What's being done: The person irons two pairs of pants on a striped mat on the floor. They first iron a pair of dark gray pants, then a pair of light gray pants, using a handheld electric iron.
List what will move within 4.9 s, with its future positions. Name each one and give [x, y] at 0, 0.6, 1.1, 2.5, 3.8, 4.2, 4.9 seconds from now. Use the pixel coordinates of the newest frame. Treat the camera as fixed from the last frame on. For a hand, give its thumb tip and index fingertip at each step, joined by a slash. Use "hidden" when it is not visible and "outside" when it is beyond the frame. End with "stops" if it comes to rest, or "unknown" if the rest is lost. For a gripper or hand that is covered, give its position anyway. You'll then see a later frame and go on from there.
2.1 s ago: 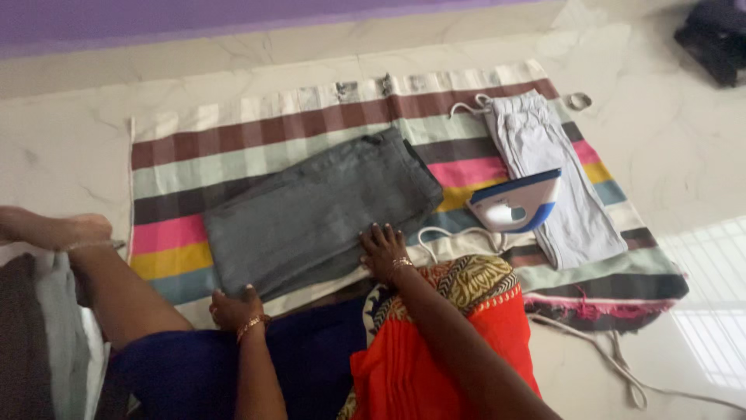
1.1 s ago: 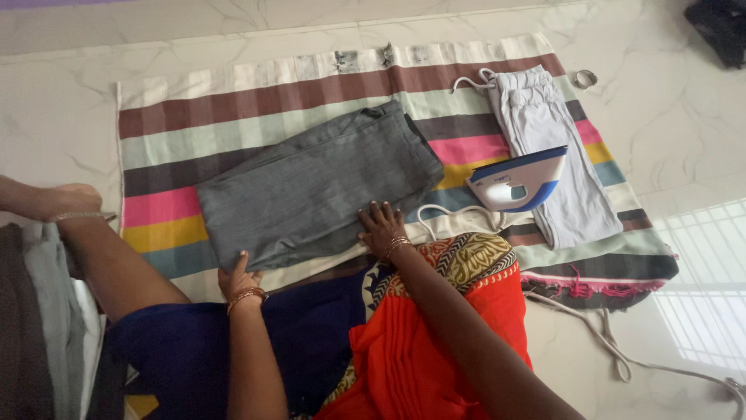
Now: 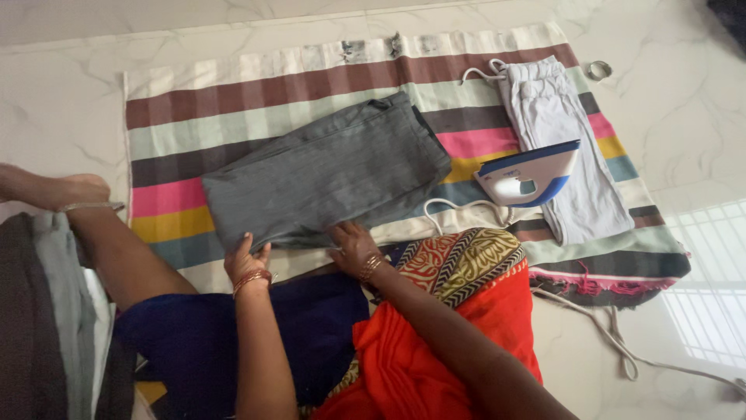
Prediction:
dark gray folded pants: [326, 174] [330, 169] [334, 176] [678, 27] [546, 172] [551, 166] [560, 143]
left hand: [248, 234]/[236, 237] [254, 213]/[257, 209] [240, 196]/[248, 197] [693, 1]/[664, 49] [489, 218]/[490, 209] [345, 153]/[344, 135] [4, 159]/[30, 115]
right hand: [329, 252]/[328, 227] [296, 219]/[289, 203] [337, 215]/[320, 208] outside [614, 268]/[636, 267] [618, 270]/[638, 266] [588, 245]/[598, 236]

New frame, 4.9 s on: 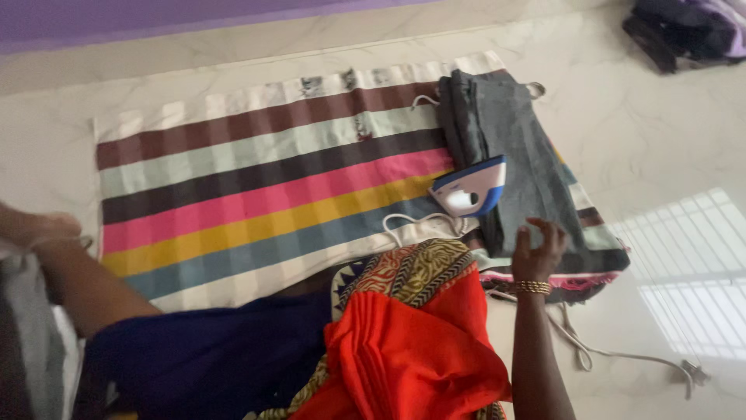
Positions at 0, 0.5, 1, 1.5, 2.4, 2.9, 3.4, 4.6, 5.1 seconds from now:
dark brown folded pants: [9, 362] [9, 362] [9, 362] outside outside outside outside [291, 186] [293, 199]
left hand: outside/[7, 133] outside [37, 383]/[33, 369] outside outside outside outside [206, 252]/[199, 248] [210, 279]/[192, 278]
right hand: [524, 230]/[531, 222] [299, 273]/[295, 266] [117, 367]/[101, 360] outside outside outside [177, 294]/[161, 289] [342, 213]/[338, 187] [349, 205]/[358, 191]

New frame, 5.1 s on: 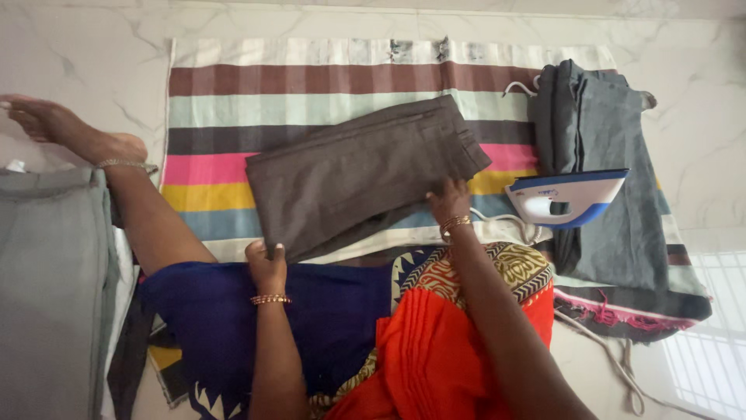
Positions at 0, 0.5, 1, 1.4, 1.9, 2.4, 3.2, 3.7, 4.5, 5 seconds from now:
blue and white electric iron: [567, 198] [567, 198] [567, 198] [567, 198] [567, 198] [567, 198] [567, 198] [567, 198] [567, 198] [567, 181]
left hand: [280, 243]/[261, 239] [288, 242]/[272, 230] [300, 239]/[287, 223] [295, 227]/[271, 215] [269, 234]/[263, 235] [304, 228]/[285, 213] [313, 227]/[303, 212] [316, 228]/[304, 210] [324, 246]/[307, 219] [330, 255]/[310, 226]
right hand: [428, 195]/[440, 182] [431, 164]/[455, 149] [450, 144]/[465, 138] [451, 152]/[468, 145] [448, 157]/[465, 140] [440, 158]/[454, 135] [441, 126]/[451, 121] [438, 122]/[452, 110] [547, 209]/[582, 214] [546, 191]/[580, 183]

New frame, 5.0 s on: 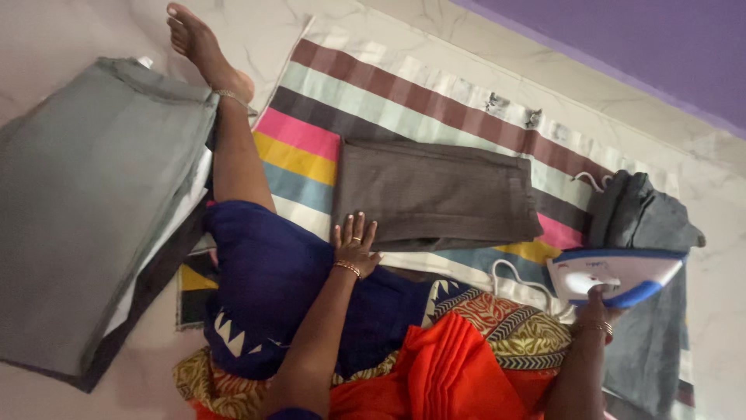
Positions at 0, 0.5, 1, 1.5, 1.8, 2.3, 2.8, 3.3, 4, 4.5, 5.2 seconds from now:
blue and white electric iron: [613, 275] [572, 209] [514, 200] [517, 183] [526, 190] [523, 181] [524, 191] [515, 196] [497, 197] [494, 196] [488, 177]
right hand: [600, 275]/[632, 280] [583, 207]/[604, 207] [515, 213]/[539, 184] [522, 187]/[542, 162] [527, 196]/[547, 171] [531, 190]/[546, 160] [533, 202]/[545, 170] [524, 205]/[534, 178] [489, 201]/[502, 170] [491, 205]/[502, 173] [496, 186]/[505, 152]

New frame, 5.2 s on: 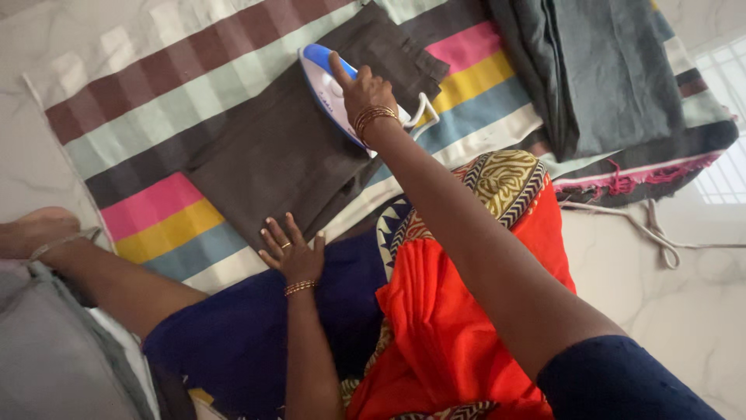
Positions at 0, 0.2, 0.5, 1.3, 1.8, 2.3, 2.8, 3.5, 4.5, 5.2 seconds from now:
blue and white electric iron: [340, 96] [343, 105] [350, 121] [345, 126] [329, 114] [341, 145] [312, 147] [312, 151] [319, 163] [297, 140]
right hand: [358, 93]/[334, 52] [362, 101]/[337, 62] [367, 119]/[349, 81] [362, 129]/[344, 88] [342, 109]/[326, 69] [353, 145]/[339, 104] [322, 148]/[309, 110] [322, 153]/[307, 114] [327, 163]/[312, 123] [305, 136]/[289, 98]

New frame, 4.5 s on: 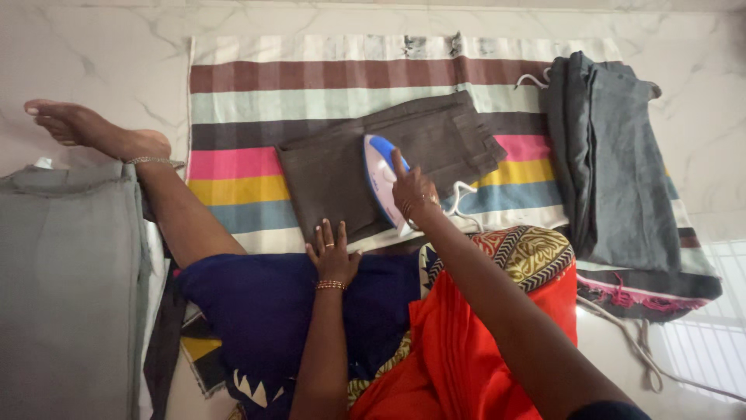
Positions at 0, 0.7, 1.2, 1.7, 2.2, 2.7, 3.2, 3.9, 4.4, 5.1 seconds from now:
blue and white electric iron: [390, 182] [378, 159] [378, 187] [344, 160] [352, 191] [338, 167] [346, 195] [323, 178] [312, 197] [305, 205]
left hand: [361, 252]/[341, 222] [363, 255]/[343, 223] [362, 257]/[342, 227] [367, 258]/[344, 229] [367, 264]/[347, 235] [366, 263]/[347, 237] [366, 263]/[352, 247] [333, 242]/[313, 230] [327, 238]/[310, 232] [316, 263]/[313, 266]
right hand: [397, 185]/[399, 149] [385, 158]/[387, 125] [383, 185]/[390, 150] [350, 162]/[351, 128] [363, 194]/[358, 160] [345, 168]/[343, 133] [356, 198]/[351, 163] [329, 180]/[328, 146] [321, 200]/[319, 165] [313, 208]/[311, 172]

